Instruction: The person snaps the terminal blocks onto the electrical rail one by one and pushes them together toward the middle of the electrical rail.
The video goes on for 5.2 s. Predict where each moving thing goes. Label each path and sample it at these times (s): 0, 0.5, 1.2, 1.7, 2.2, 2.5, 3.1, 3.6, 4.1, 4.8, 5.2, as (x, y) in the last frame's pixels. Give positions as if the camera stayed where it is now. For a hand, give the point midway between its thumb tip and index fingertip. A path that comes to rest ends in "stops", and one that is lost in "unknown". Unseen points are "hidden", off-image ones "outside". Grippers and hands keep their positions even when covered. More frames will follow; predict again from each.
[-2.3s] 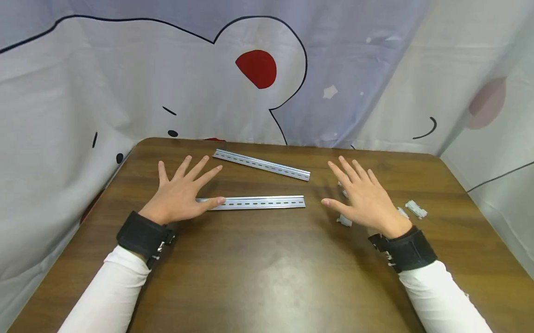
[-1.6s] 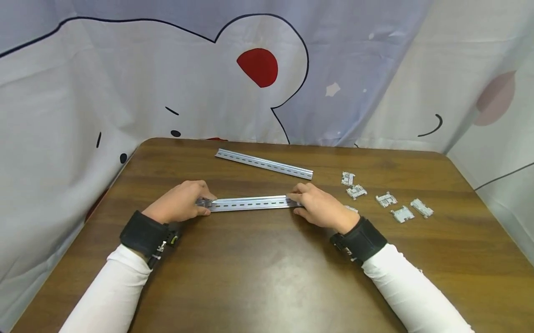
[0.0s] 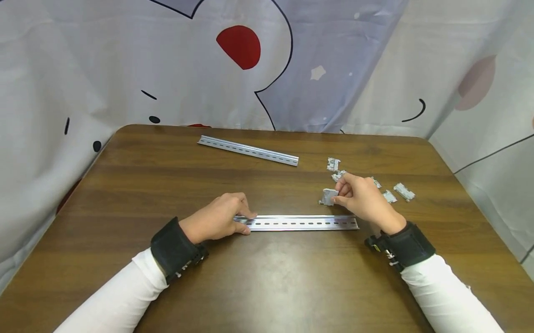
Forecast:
gray terminal block: (330, 197) (345, 212) (353, 219) (351, 221) (351, 217) (348, 217) (318, 218) (291, 219) (285, 218) stops
right hand: (330, 196) (343, 206) (349, 208) (348, 209) (347, 209) (345, 211) (314, 212) (287, 213) (281, 213) (308, 199) (340, 188)

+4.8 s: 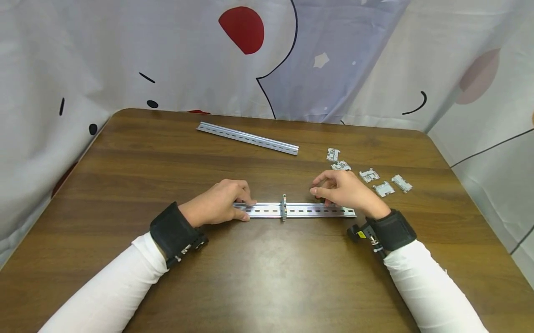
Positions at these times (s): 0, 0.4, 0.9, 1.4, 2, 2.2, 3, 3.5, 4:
gray terminal block: (384, 190) (384, 190) (384, 190) (382, 187) (374, 189) (370, 198) (355, 209) (353, 210) (350, 210)
right hand: (308, 189) (340, 179) (377, 184) (375, 191) (368, 188) (365, 196) (349, 203) (349, 200) (341, 202)

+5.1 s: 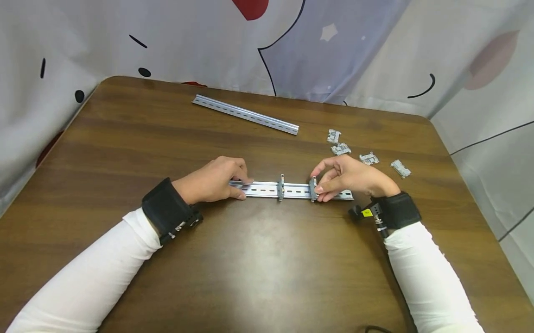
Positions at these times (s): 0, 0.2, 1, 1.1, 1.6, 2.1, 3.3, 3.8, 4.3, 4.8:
gray terminal block: (314, 190) (306, 189) (284, 188) stops
gray terminal block: (369, 159) (369, 159) (369, 159) (369, 159) (369, 159) (369, 159) (365, 164) (367, 162) (373, 175) (370, 187)
right hand: (311, 185) (304, 185) (283, 183) (282, 183) (285, 180) (314, 164) (358, 167) (361, 159) (364, 167) (363, 183)

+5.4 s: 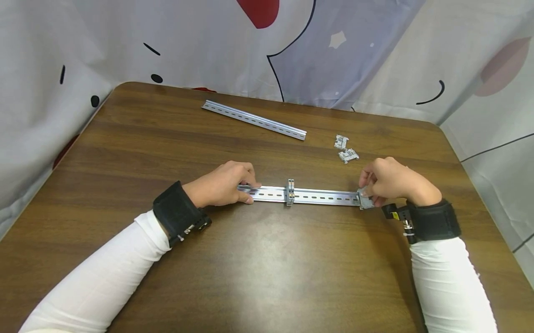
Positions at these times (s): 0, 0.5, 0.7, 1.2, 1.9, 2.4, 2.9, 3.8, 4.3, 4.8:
gray terminal block: (365, 199) (360, 197) (359, 197) (357, 198) (358, 196) (352, 196) (324, 194) (297, 192) stops
right hand: (358, 192) (353, 191) (353, 189) (353, 188) (353, 193) (346, 192) (321, 191) (294, 188) (291, 188) (287, 188)

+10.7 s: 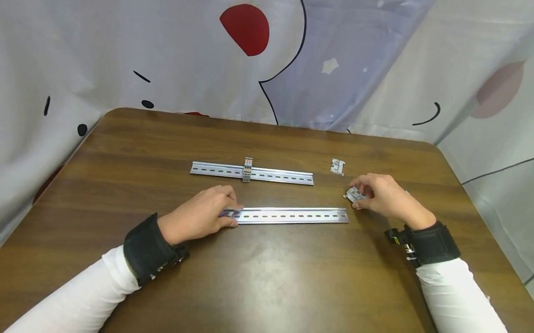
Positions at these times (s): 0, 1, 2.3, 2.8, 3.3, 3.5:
gray terminal block: (355, 195) (346, 214) (318, 212) (295, 212) (274, 212) (273, 212)
right hand: (347, 196) (342, 206) (316, 207) (293, 206) (272, 207) (271, 207)

